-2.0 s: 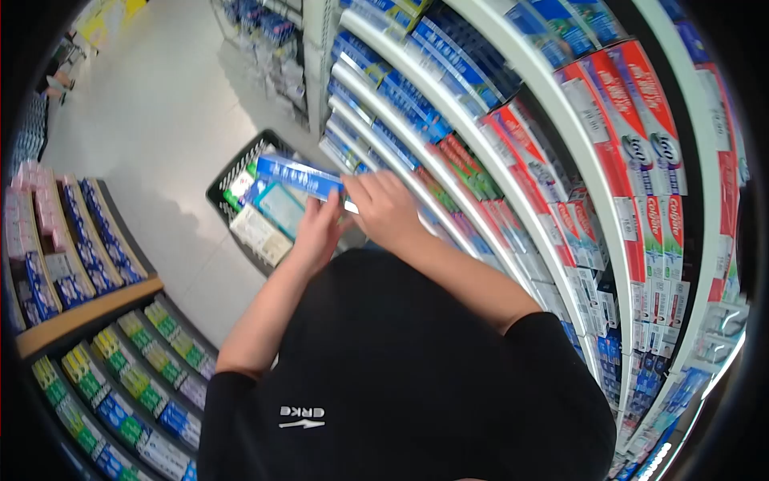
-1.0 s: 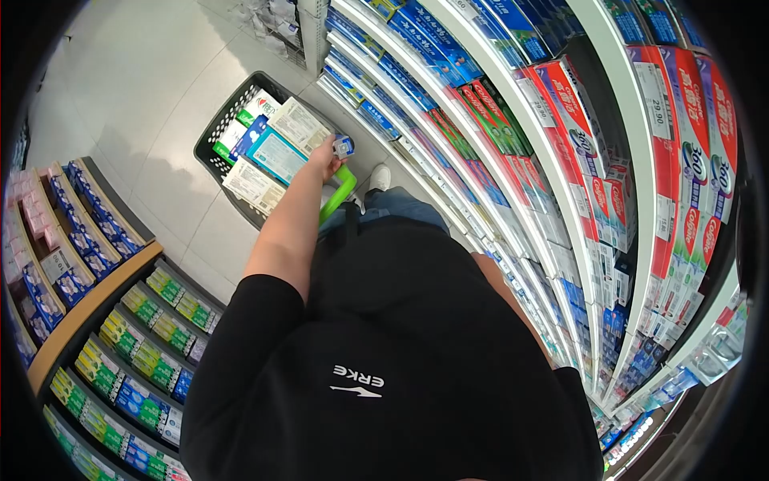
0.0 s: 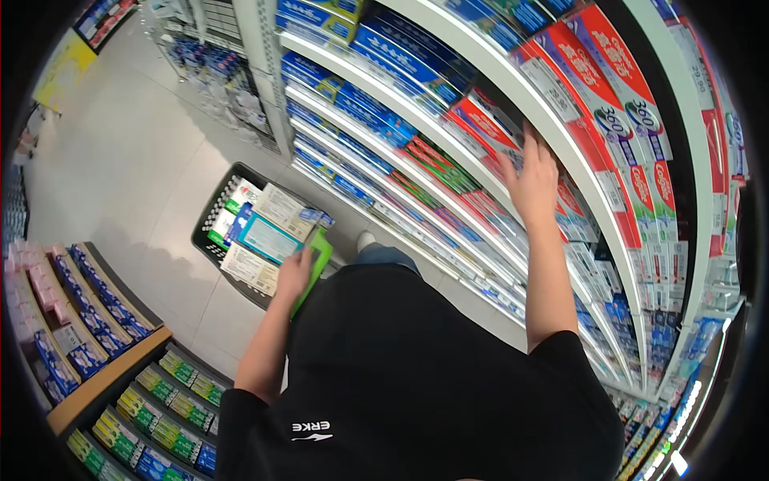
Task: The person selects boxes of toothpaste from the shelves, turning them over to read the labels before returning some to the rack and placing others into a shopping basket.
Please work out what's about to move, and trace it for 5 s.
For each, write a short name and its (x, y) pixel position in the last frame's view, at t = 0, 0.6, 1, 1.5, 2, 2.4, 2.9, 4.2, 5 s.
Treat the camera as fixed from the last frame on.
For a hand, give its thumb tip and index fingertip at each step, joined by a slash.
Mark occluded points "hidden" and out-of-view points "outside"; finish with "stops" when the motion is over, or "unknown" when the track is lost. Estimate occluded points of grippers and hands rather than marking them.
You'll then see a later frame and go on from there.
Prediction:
red and white Colgate 360 toothpaste box: (505, 130) (455, 167) (305, 212) (294, 209) (279, 250) (300, 236) (310, 229) (276, 248) (276, 248)
wheeled shopping basket with green handle: (262, 236) (246, 248) (263, 238) stops
left hand: (308, 249)/(306, 258) (320, 262)/(313, 256) (323, 223)/(322, 213) (302, 228)/(310, 217) (267, 246)/(281, 243) (286, 233)/(298, 236) (296, 223)/(305, 235) (352, 285)/(344, 302) (369, 285)/(359, 291)
right hand: (506, 153)/(526, 127) (470, 202)/(489, 169) (344, 254)/(334, 209) (332, 276)/(329, 200) (427, 265)/(431, 248) (453, 303)/(455, 296) (460, 326)/(460, 320) (567, 226)/(585, 211) (576, 226)/(591, 220)

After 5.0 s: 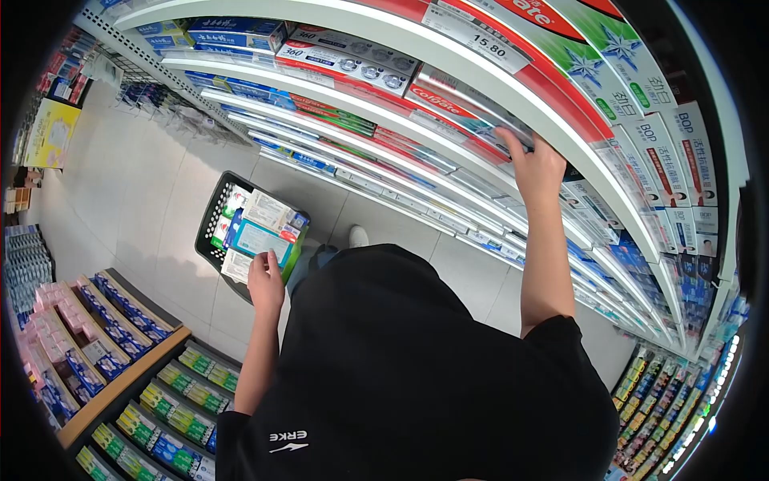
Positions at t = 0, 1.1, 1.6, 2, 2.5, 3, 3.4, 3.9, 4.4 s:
red and teal Colgate toothpaste box: (475, 108) (335, 289) (243, 383) (279, 352) (289, 239) (296, 243) stops
wheeled shopping basket with green handle: (251, 238) (251, 238) (251, 238) (251, 238) (251, 238) (255, 239) (254, 238) (256, 238) (273, 253)
left hand: (271, 253)/(270, 260) (254, 292)/(281, 291) (236, 391)/(234, 380) (246, 341)/(246, 329) (289, 243)/(279, 244) (269, 281)/(280, 300) (268, 284)/(276, 297) (289, 303)/(277, 305) (316, 319)/(300, 317)
right hand: (501, 131)/(526, 117) (361, 283)/(353, 260) unknown

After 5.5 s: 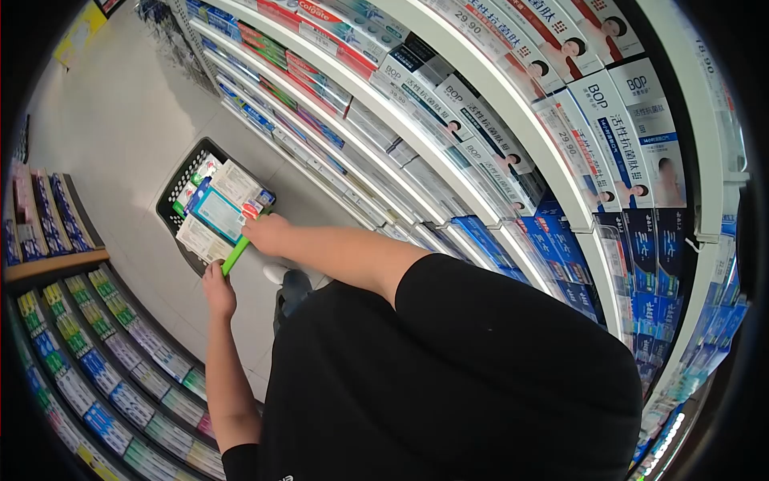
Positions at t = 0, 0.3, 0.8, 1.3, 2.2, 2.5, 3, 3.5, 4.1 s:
white and dark teal BOP toothpaste box: (483, 123) (483, 123) (483, 123) (483, 123) (378, 209) (326, 299) (259, 305) (286, 285) (298, 283)
wheeled shopping basket with green handle: (215, 208) (225, 218) (241, 231) (257, 246) (265, 254) stops
left hand: (225, 276)/(221, 262) (238, 288)/(235, 275) (256, 304)/(256, 294) (283, 323)/(284, 311) (285, 318)/(271, 297) (262, 325)/(278, 284) (260, 326)/(237, 313) (293, 286)/(277, 285) (298, 290)/(290, 290)
right hand: (256, 240)/(252, 235) (276, 255)/(268, 247) (301, 270)/(289, 261) (477, 185)/(494, 162) (424, 244)/(436, 216) (364, 298)/(359, 273) (360, 253)/(350, 246) (371, 267)/(370, 266) (386, 274)/(387, 271)

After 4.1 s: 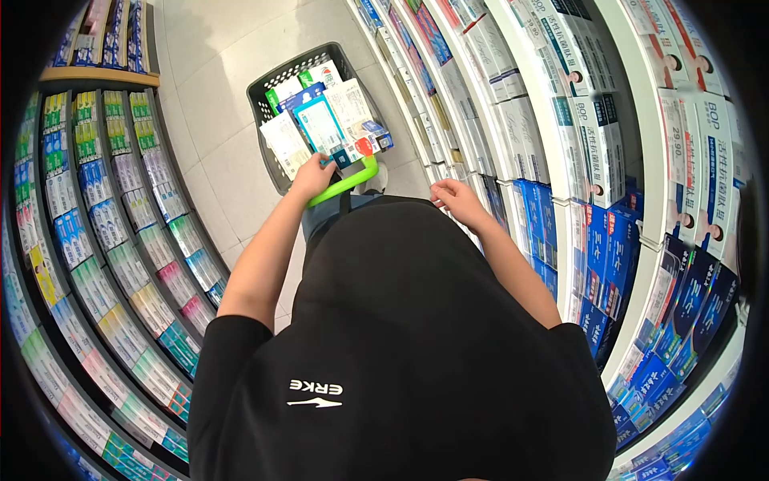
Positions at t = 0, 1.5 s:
white and dark teal BOP toothpaste box: (335, 160) (356, 208)
wheeled shopping basket with green handle: (317, 121) (327, 159)
left hand: (334, 163)/(325, 161) (345, 252)/(340, 236)
right hand: (432, 189)/(432, 190) (377, 224)/(377, 219)

